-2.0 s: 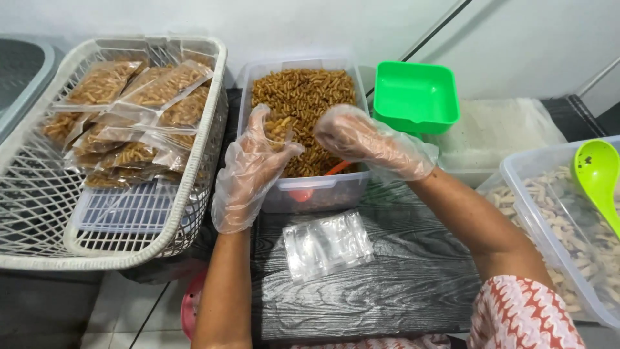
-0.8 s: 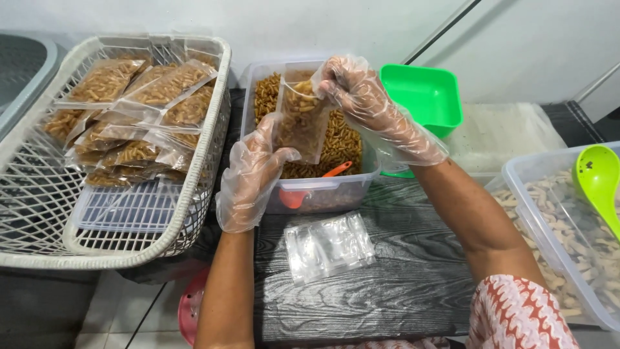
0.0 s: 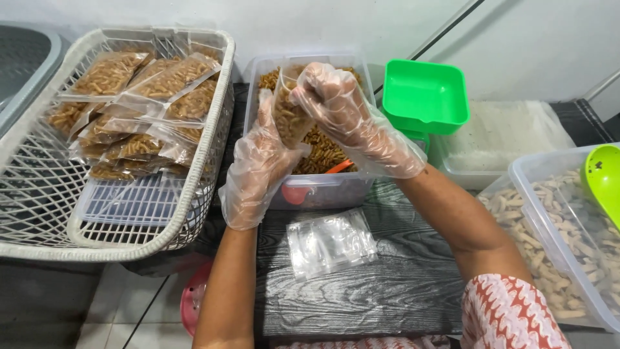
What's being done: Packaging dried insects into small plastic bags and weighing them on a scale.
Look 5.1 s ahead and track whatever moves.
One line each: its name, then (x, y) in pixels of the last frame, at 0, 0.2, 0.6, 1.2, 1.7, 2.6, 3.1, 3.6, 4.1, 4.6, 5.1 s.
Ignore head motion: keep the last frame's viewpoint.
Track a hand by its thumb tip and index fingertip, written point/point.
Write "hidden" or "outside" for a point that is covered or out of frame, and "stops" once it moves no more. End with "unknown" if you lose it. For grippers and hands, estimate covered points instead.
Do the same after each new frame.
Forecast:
small clear plastic zip bag: (293, 109) (297, 109) (311, 110) (292, 113) (313, 110) (320, 127) (310, 117) (309, 125) (312, 146) (309, 147) (423, 50)
left hand: (314, 152)/(268, 93) (324, 155)/(282, 99) (314, 149)/(302, 129) (318, 141)/(300, 111) (301, 128)/(268, 112) (284, 124)/(257, 109) (312, 135)/(272, 101) (304, 140)/(288, 126) (303, 129)/(295, 118) (301, 130)/(295, 129) (294, 131)/(291, 123)
right hand: (302, 89)/(306, 88) (306, 77)/(310, 86) (318, 73)/(335, 83) (280, 147)/(285, 86) (305, 132)/(302, 98) (316, 141)/(317, 121) (306, 137)/(304, 107) (300, 141)/(292, 119) (310, 126)/(310, 117) (308, 129)/(309, 124) (466, 24)/(474, 29)

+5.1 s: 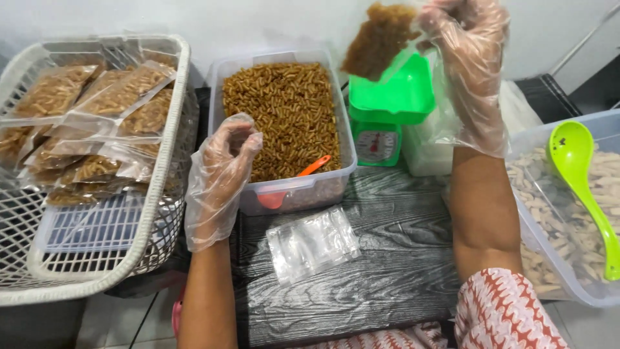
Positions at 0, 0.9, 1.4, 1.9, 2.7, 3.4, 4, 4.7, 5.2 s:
small clear plastic zip bag: (380, 41) (391, 92) (391, 92) (391, 92) (335, 76) (272, 148) (270, 153) (267, 150) (280, 127)
left hand: (256, 136)/(253, 128) (262, 138)/(257, 131) (263, 137)/(257, 130) (264, 137)/(257, 130) (262, 139)/(252, 119) (260, 136)/(261, 133) (254, 136)/(257, 136) (251, 130)/(252, 134) (260, 129)/(245, 141)
right hand: (419, 11)/(428, 15) (406, 121)/(410, 102) (404, 120)/(411, 101) (413, 107)/(417, 102) (366, 24)/(372, 26) (278, 118)/(275, 118) (282, 128)/(281, 134) (278, 127)/(281, 133) (286, 95)/(288, 101)

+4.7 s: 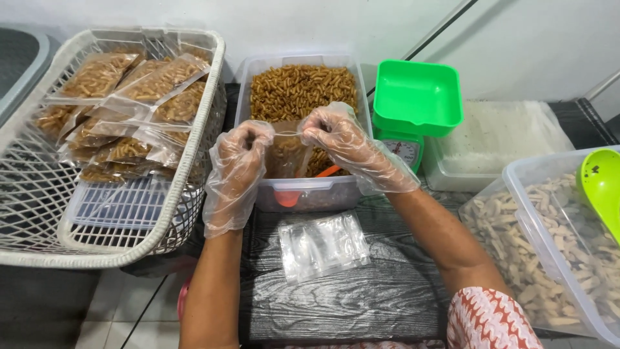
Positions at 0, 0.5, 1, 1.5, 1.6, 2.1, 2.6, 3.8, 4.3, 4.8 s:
small clear plastic zip bag: (287, 150) (301, 129) (182, 14) (130, 68) stops
small clear plastic zip bag: hidden hidden hidden hidden hidden hidden (321, 243) (322, 224) (272, 180) (277, 143)
left hand: (273, 130)/(274, 133) (283, 130)/(266, 140) (288, 141)/(273, 154) (290, 141)/(273, 152) (290, 141)/(273, 156) (294, 139)/(282, 141) (361, 270)/(346, 217) (344, 256)/(310, 187) (326, 194)/(258, 128) (306, 144)/(262, 109)
right hand: (300, 130)/(302, 135) (311, 99)/(312, 105) outside/(180, 0) (189, 76)/(180, 76) (223, 91)/(218, 90) (329, 166)/(321, 163) (340, 168)/(326, 163) (336, 172)/(340, 168) (335, 168)/(332, 163) (329, 163)/(323, 158)

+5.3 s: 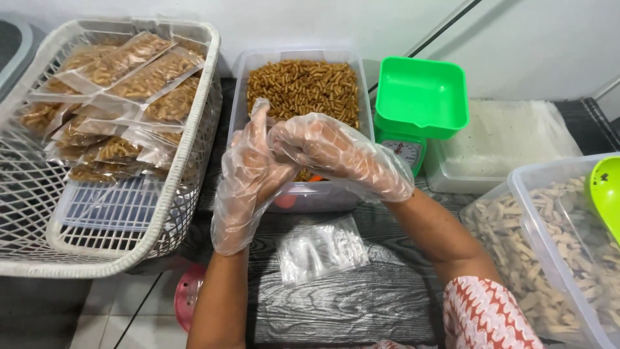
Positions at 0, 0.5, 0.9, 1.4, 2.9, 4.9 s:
small clear plastic zip bag: (275, 150) (260, 139) (269, 143) stops
small orange scoop: (307, 184) (307, 184) (307, 188) hidden (302, 86) (305, 87)
left hand: (303, 152)/(267, 102) (284, 139)/(265, 115) (282, 152)/(264, 113) (281, 153)/(262, 112) (283, 156)/(265, 114) (286, 160)/(265, 115)
right hand: (277, 151)/(270, 139) (288, 129)/(288, 123) (331, 164)/(320, 165) (292, 147)/(283, 141) (329, 90)/(335, 89) (335, 93)/(341, 103)

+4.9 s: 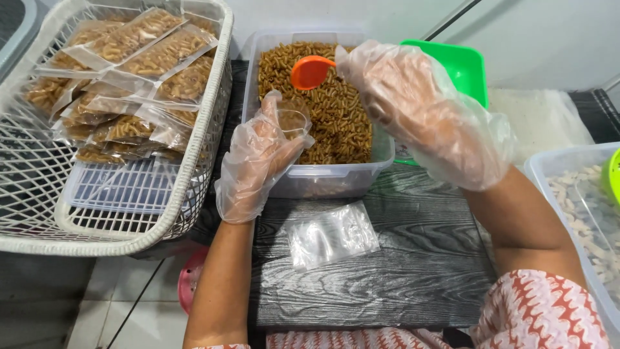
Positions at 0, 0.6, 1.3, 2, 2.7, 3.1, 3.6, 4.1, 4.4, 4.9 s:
small orange scoop: (326, 66) (328, 161) (326, 74) (325, 81) (338, 157) (351, 122) (306, 87) (332, 96) (314, 151) (348, 156)
left hand: (313, 137)/(287, 93) (309, 149)/(280, 106) (299, 134)/(287, 98) (313, 140)/(289, 98) (307, 140)/(287, 107) (308, 138)/(289, 105) (311, 139)/(284, 104) (318, 136)/(290, 99) (317, 133)/(283, 100) (312, 139)/(286, 104)
right hand: (355, 73)/(361, 85) (340, 145)/(328, 142) (380, 42)/(377, 47) (361, 71)/(348, 61) (347, 132)/(342, 142) (388, 96)/(370, 107) (336, 95)/(333, 103) (347, 71)/(360, 99) (341, 113)/(324, 138) (358, 123)/(352, 137)

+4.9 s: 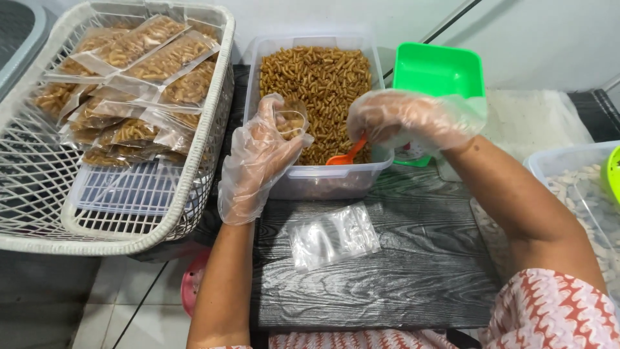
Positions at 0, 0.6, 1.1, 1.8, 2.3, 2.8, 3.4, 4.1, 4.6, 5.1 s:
small clear plastic zip bag: (291, 120) (292, 120) (292, 118) (289, 120) (295, 95) (308, 91) (297, 101) (286, 110) (292, 113) (290, 114)
small orange scoop: (351, 155) (317, 76) (332, 114) (326, 167) (326, 167) (326, 167) (326, 167) (326, 167) (315, 171) (293, 177)
left hand: (315, 138)/(289, 105) (315, 134)/(290, 102) (319, 135)/(291, 105) (316, 139)/(283, 102) (324, 143)/(279, 95) (319, 137)/(286, 89) (327, 144)/(269, 72) (309, 129)/(266, 86) (310, 131)/(272, 91) (306, 131)/(269, 85)
right hand: (360, 124)/(354, 138) (360, 62)/(360, 74) (363, 80)/(356, 85) (288, 121)/(281, 119) (322, 67)/(314, 70) (342, 50)/(342, 63) (316, 78)/(313, 88) (331, 143)/(329, 140) (353, 161)/(337, 162) (307, 136)/(318, 149)

